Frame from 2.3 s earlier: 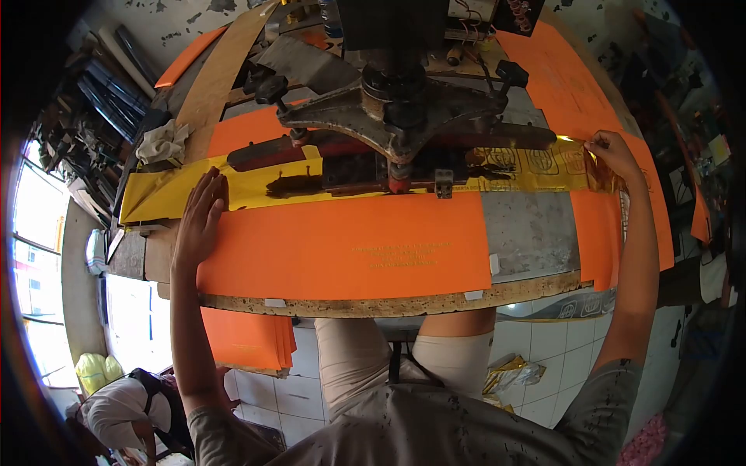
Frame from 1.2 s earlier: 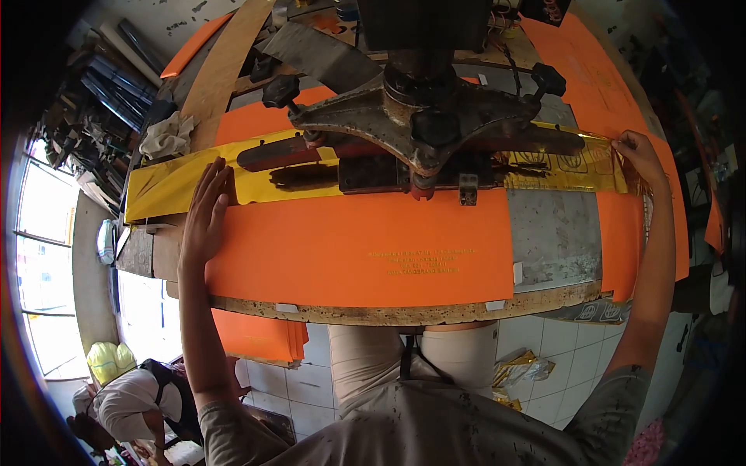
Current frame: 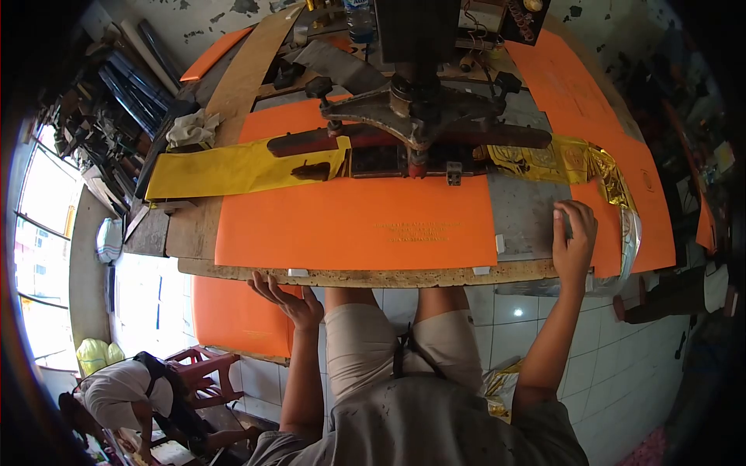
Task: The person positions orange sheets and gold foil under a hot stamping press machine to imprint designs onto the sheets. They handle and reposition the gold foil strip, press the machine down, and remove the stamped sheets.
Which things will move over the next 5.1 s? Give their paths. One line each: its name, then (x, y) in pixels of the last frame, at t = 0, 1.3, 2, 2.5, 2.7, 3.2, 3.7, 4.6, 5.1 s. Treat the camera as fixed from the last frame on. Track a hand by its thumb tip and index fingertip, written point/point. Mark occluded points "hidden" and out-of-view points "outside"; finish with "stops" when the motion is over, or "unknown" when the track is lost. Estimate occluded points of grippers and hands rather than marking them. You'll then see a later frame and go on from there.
gold foil strip: (326, 163) (433, 174) (398, 331) (353, 336) (352, 310) (344, 295) (342, 287) (302, 335) (245, 334)
left hand: (306, 284)/(268, 273) (338, 329)/(333, 314) (400, 360)/(418, 326) (400, 411)/(413, 362) (380, 362)/(397, 334) (382, 339)/(402, 324) (389, 344)/(402, 325) (276, 376)/(292, 354) (213, 349)/(230, 345)
right hand: (558, 213)/(560, 207) (488, 266)/(495, 240) (436, 421)/(434, 395) (492, 429)/(503, 400) (504, 374)/(518, 363) (512, 351)/(520, 347) (516, 335)/(521, 333) (529, 289)/(547, 272) (523, 287)/(547, 273)

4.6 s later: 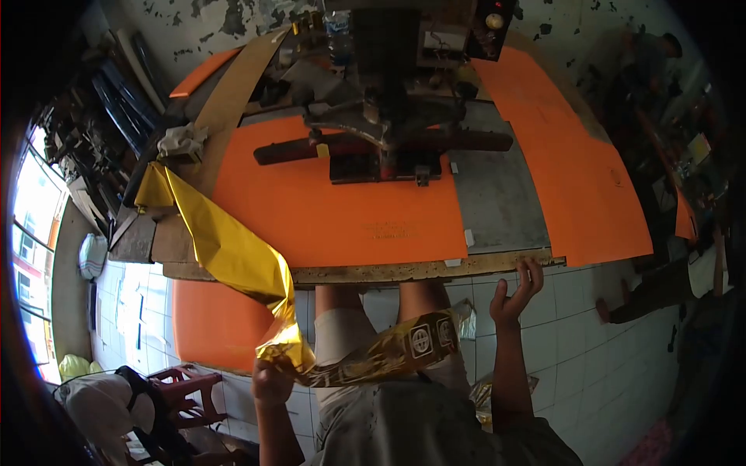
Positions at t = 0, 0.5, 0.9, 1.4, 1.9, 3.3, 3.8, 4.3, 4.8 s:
gold foil strip: (283, 332) (228, 341) (305, 327) stops
orange sheet: (338, 204) (338, 204) (338, 204) (338, 204) (330, 199) (340, 291) (344, 298) (357, 303) (598, 232)
left hand: (258, 373)/(274, 350) (195, 354)/(212, 351) (219, 351)/(224, 347) (232, 227)/(228, 221) (218, 207)/(209, 200) (210, 330)/(205, 316) (213, 333)/(208, 318) (222, 346)/(212, 324) (542, 304)/(549, 266)
right hand: (502, 280)/(519, 263) (497, 281)/(519, 265) (498, 282)/(520, 265) (454, 217)/(472, 200) (442, 211)/(455, 193) (457, 349)/(464, 297) (463, 358)/(471, 300) (486, 318)/(494, 292) (675, 198)/(675, 179)

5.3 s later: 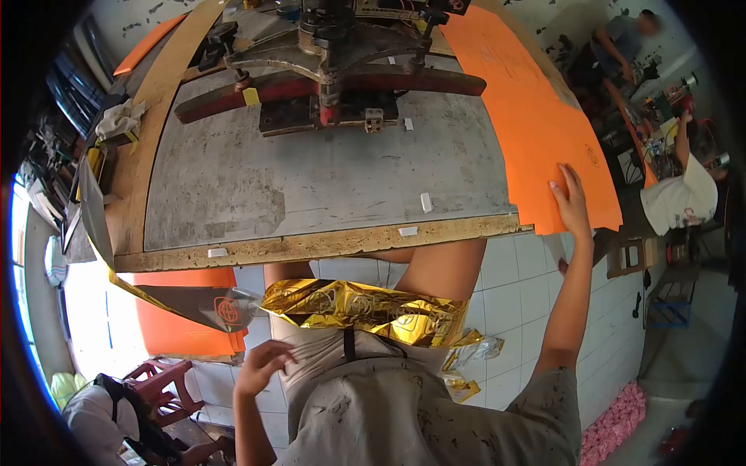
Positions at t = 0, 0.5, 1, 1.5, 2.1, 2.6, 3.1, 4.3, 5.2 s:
orange sheet: (186, 330) (186, 330) (186, 330) (166, 317) (137, 342) (174, 398) (185, 364) (213, 351) (140, 404)
left hand: (286, 359)/(292, 349) (207, 331)/(203, 328) (224, 318)/(206, 309) (216, 316)/(207, 307) (154, 365)/(162, 355) (213, 381)/(188, 391) (128, 341)/(116, 317) (202, 388)/(202, 360) (163, 444)/(152, 414)
right hand: (553, 183)/(561, 165) (559, 181)/(564, 162) (521, 175)/(528, 157) (471, 237)/(479, 204) (257, 375)/(244, 345) (188, 399)/(163, 387) (392, 243)/(373, 185) (262, 433)/(225, 403) (305, 382)/(308, 373)

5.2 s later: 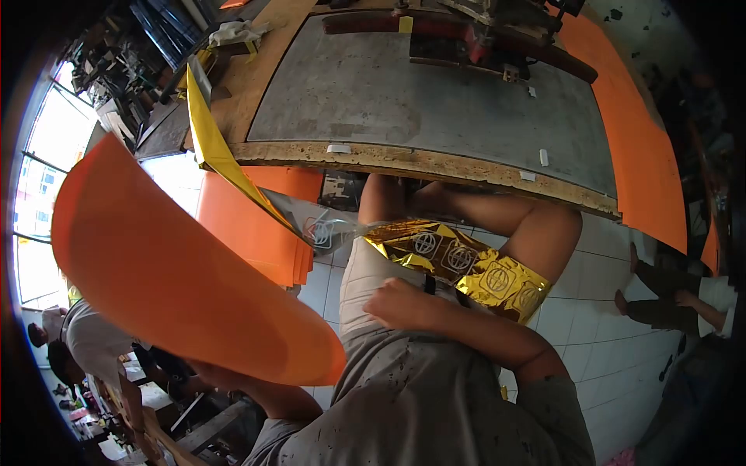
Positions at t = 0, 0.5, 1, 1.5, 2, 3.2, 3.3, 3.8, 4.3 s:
orange sheet: (181, 285) (293, 203) (451, 194) (439, 140) (416, 87) (434, 86) stops
left hand: (185, 342)/(189, 303) (324, 326)/(335, 242) (284, 154)/(286, 141) (287, 91)/(283, 77) (289, 40)/(288, 34) (285, 74)/(280, 55) (314, 103)/(316, 85) (317, 123)/(321, 111) (326, 126)/(327, 117)
right hand: (373, 320)/(378, 311) (363, 364)/(379, 243) (598, 211)/(606, 186) (569, 131)/(568, 105) (530, 76)/(528, 65) (551, 113)/(550, 93) (545, 145)/(543, 121) (539, 159)/(537, 136) (545, 166)/(543, 142)

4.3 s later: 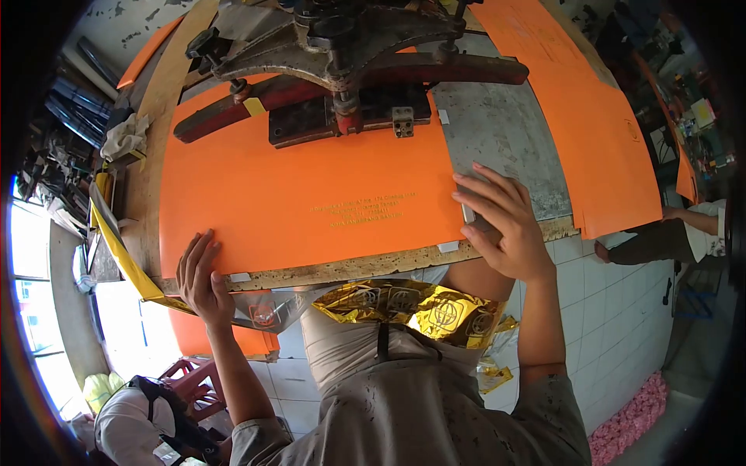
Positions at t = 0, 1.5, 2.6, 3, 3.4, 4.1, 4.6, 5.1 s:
orange sheet: (309, 177) (303, 166) (289, 171) (290, 172) (290, 169) (293, 183) stops
left hand: (214, 270)/(216, 244) (233, 275)/(227, 247) (230, 274)/(224, 248) stops

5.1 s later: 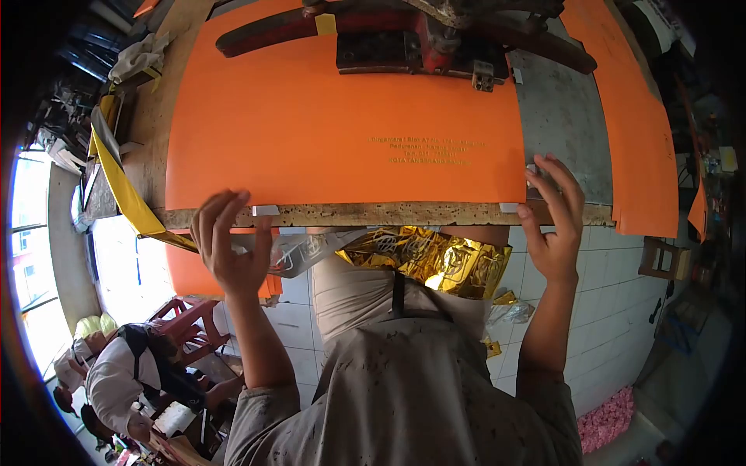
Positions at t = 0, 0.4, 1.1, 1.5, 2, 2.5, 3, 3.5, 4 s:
gold foil strip: (336, 245) (336, 245) (336, 245) (336, 245) (336, 245) (336, 245) (336, 245) (322, 259) (308, 317)
orange sheet: (346, 105) (353, 102) (350, 100) (349, 98) (348, 101) (347, 99) (332, 101) stops
left hand: (263, 213)/(250, 200) (252, 204)/(247, 175) (275, 223)/(272, 200) (276, 228)/(272, 201) (277, 231)/(270, 206) (280, 229)/(273, 202) (280, 221)/(278, 196) (211, 266)/(156, 284) (202, 290)/(187, 266)
right hand: (525, 201)/(530, 176) (522, 208)/(521, 178) (518, 219)/(520, 199) (511, 221)/(512, 189) (510, 222)/(513, 190) (512, 221)/(514, 188) (517, 229)/(524, 207) (395, 250)/(396, 232) (473, 371)/(479, 357)

